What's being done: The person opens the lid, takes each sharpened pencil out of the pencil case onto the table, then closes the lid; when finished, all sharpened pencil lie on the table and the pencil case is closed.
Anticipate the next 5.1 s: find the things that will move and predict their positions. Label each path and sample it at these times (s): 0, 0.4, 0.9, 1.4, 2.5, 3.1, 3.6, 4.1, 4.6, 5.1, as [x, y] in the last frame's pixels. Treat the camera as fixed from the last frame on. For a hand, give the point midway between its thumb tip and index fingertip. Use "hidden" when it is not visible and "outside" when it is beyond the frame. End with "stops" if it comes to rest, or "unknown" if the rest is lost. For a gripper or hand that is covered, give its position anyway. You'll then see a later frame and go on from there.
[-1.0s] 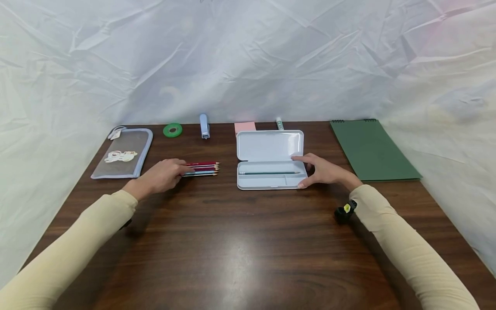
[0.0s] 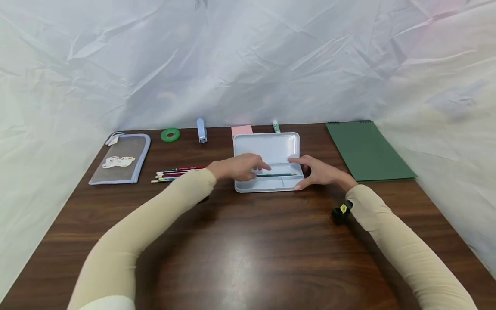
teal green pencil: [268, 176] [268, 175] [266, 176] [249, 170] [186, 186] [184, 181] [176, 182] stops
left hand: [264, 173] [274, 173] [273, 176] [258, 170] [187, 187] [185, 181] [196, 171] [260, 177] [271, 176] [272, 176]

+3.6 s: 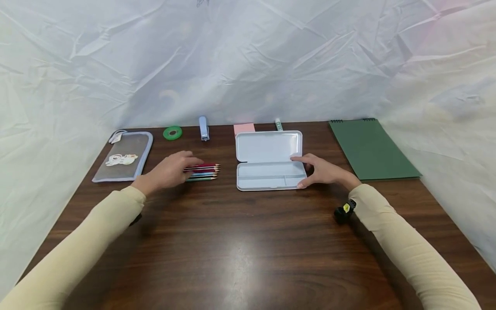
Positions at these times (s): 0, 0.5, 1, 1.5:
left hand: [198, 169] [262, 176] [273, 175] [275, 174]

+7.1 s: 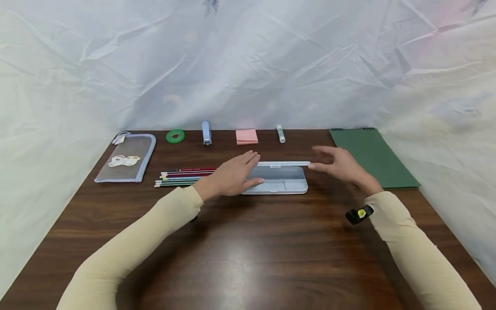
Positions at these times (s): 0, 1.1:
left hand: [262, 169] [266, 191]
right hand: [311, 159] [279, 185]

